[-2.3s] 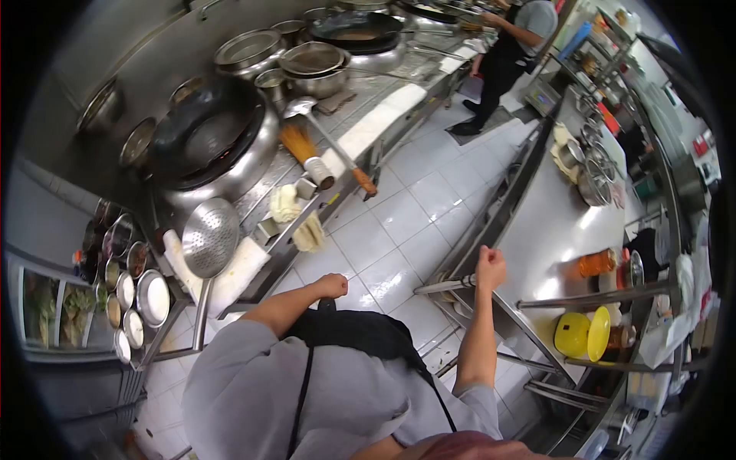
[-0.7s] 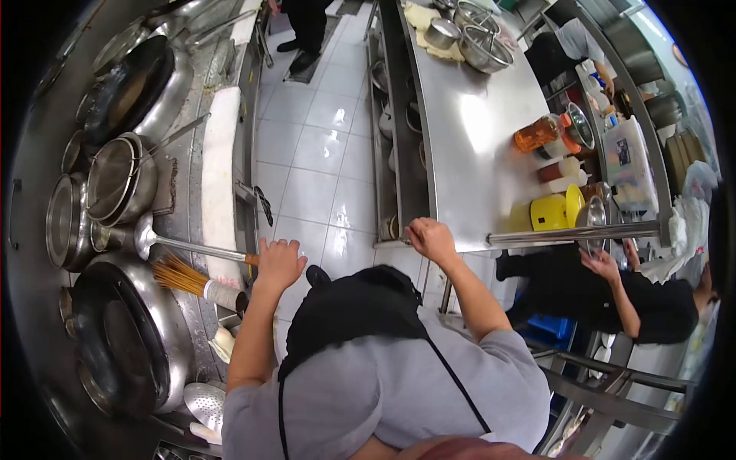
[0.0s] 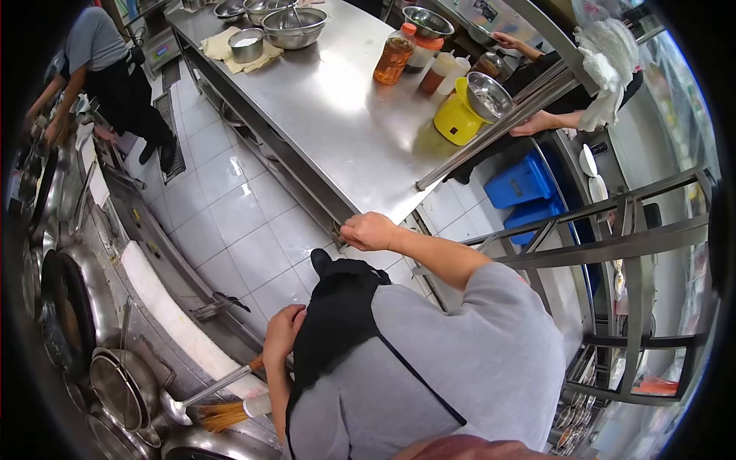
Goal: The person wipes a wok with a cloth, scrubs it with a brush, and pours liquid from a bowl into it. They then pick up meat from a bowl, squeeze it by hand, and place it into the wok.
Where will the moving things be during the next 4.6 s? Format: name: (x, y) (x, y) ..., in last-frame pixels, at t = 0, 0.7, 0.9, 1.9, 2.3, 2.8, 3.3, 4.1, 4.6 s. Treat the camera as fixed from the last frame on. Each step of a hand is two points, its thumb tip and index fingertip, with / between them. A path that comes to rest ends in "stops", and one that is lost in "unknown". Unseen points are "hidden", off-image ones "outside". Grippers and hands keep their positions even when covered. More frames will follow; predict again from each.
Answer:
left hand: (304, 313)/(302, 307) (300, 326)/(300, 327) (287, 334)/(288, 337) (218, 242)/(220, 240) (179, 214)/(188, 212) (171, 216)/(179, 217) (173, 211)/(180, 213) (181, 224)/(188, 223) (180, 220)/(188, 222)
right hand: (347, 239)/(354, 235) (340, 239)/(348, 236) (331, 243)/(336, 238) (267, 226)/(270, 226) (302, 173)/(304, 175) (307, 150)/(319, 150) (327, 156)/(330, 161) (347, 174)/(360, 170) (330, 153)/(340, 166)

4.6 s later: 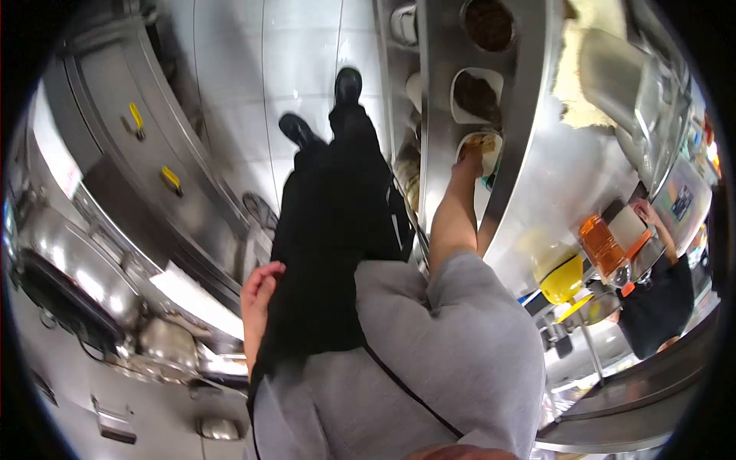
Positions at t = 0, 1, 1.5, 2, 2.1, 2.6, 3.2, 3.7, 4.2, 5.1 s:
left hand: (272, 277)/(279, 267) (277, 201)/(280, 193) (277, 194)/(280, 186) (284, 234)/(285, 225) (296, 221)/(296, 207) (304, 230)/(302, 216) (293, 230)/(293, 217) stops
right hand: (476, 147)/(468, 160) (380, 122)/(380, 125) (409, 115)/(410, 117) (445, 140)/(450, 143) (448, 145)/(455, 148) (442, 163)/(453, 165) (461, 159)/(466, 170) (462, 154)/(470, 169) (460, 159)/(469, 167) (466, 171)/(461, 169)

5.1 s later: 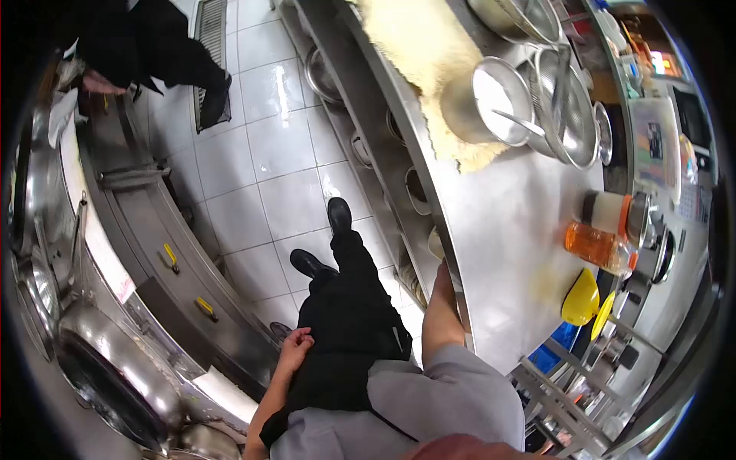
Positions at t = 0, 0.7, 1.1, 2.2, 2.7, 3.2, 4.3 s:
pale yellow piece of food: hidden (312, 233) (236, 285) outside hidden hidden hidden
left hand: (311, 339)/(309, 329) (292, 321)/(291, 313) (299, 350)/(295, 345) (357, 354)/(357, 351) (334, 369)/(335, 367) (352, 348)/(353, 341) (399, 341)/(405, 334)
right hand: (451, 251)/(447, 252) (319, 231)/(313, 229) (232, 284)/(226, 281) outside unknown

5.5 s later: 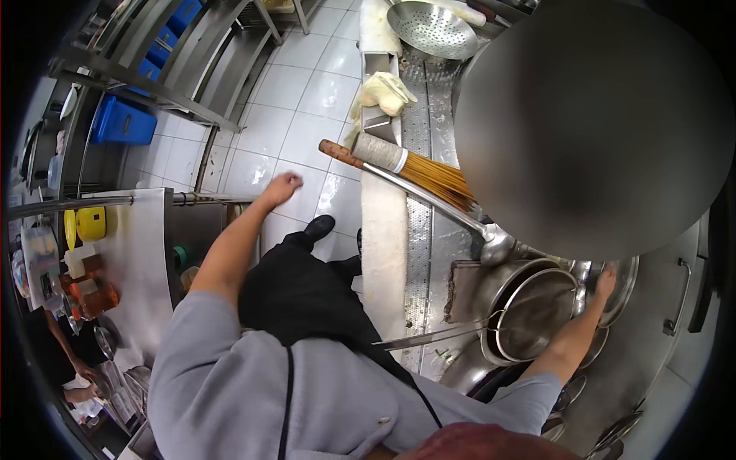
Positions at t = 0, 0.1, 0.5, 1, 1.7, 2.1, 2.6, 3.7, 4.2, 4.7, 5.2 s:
bamboo wok brush: (412, 168) (412, 168) (412, 168) (412, 168) (412, 168) (430, 184) (525, 402) (485, 450) (477, 454) (507, 408) (486, 426)
rolled pale yellow cloth: (386, 93) (386, 93) (386, 93) (386, 93) (386, 93) (398, 101) (315, 121) hidden hidden (423, 409) (469, 424)
loose yellow rag: (355, 112) (355, 112) (364, 124) (333, 104) (352, 123) (352, 123) hidden hidden hidden hidden hidden
left hand: (302, 183)/(299, 180) (311, 143)/(311, 149) (358, 133)/(363, 125) (299, 82)/(326, 93) (335, 84)/(343, 62) (388, 108)/(405, 90) (314, 118)/(331, 112) (354, 394)/(369, 397) (351, 397)/(362, 396) (433, 423)/(432, 407) (474, 430)/(472, 427)
right hand: (607, 265)/(612, 264) (603, 263)/(608, 260) (567, 246)/(582, 240) (296, 114)/(302, 113) (375, 133)/(394, 139) (396, 145)/(414, 158) (466, 445)/(504, 435) outside outside (485, 429)/(500, 424) (461, 454)/(478, 448)

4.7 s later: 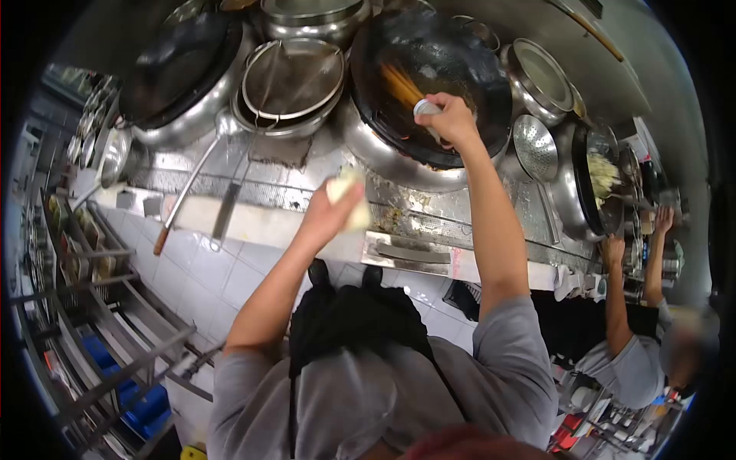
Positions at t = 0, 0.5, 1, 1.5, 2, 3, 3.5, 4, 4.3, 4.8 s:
bamboo wok brush: (414, 97) (424, 120) (427, 65) (437, 89) (440, 85) (497, 117) (466, 85) (452, 106) (428, 111) (435, 102)
rolled pale yellow cloth: (348, 200) (406, 142) (407, 146) (357, 185) (311, 202) (273, 227) (257, 255) (271, 252) (271, 234) (270, 248)
left hand: (359, 188)/(353, 188) (414, 135)/(415, 139) (416, 128)/(417, 138) (352, 164)/(369, 166) (319, 198)/(321, 183) (278, 224)/(278, 209) (265, 254)/(263, 237) (285, 257)/(275, 243) (284, 239)/(272, 223) (280, 249)/(278, 236)
right hand: (420, 121)/(429, 102) (446, 152)/(446, 128) (432, 90)/(436, 75) (447, 110)/(450, 97) (453, 104)/(454, 94) (508, 126)/(506, 115) (474, 99)/(477, 88) (460, 123)/(463, 102) (441, 133)/(440, 108) (446, 119)/(446, 102)

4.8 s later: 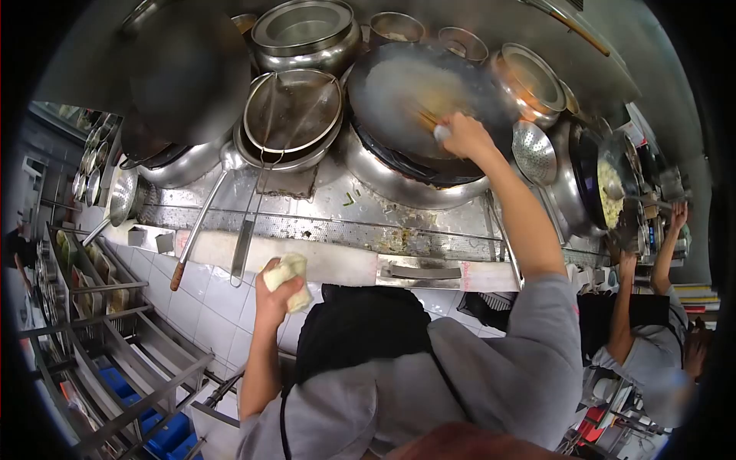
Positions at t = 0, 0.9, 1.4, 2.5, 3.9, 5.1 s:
bamboo wok brush: (432, 123) (465, 92) (482, 152) (489, 231) (431, 255) (481, 256)
rolled pale yellow cloth: (289, 281) (410, 166) (387, 163) (321, 154) (317, 159) (315, 193)
black wok with brown residue: (428, 113) (428, 113) (433, 114) (403, 119) (400, 138) (384, 138)
left hand: (299, 282)/(295, 269) (418, 148)/(418, 153) (396, 151)/(397, 152) (334, 150)/(331, 143) (328, 156)/(326, 148) (324, 189)/(318, 179)
right hand: (445, 139)/(443, 121) (471, 105)/(473, 98) (497, 188)/(502, 159) (485, 262)/(501, 247) (466, 277)/(452, 253) (510, 282)/(507, 261)

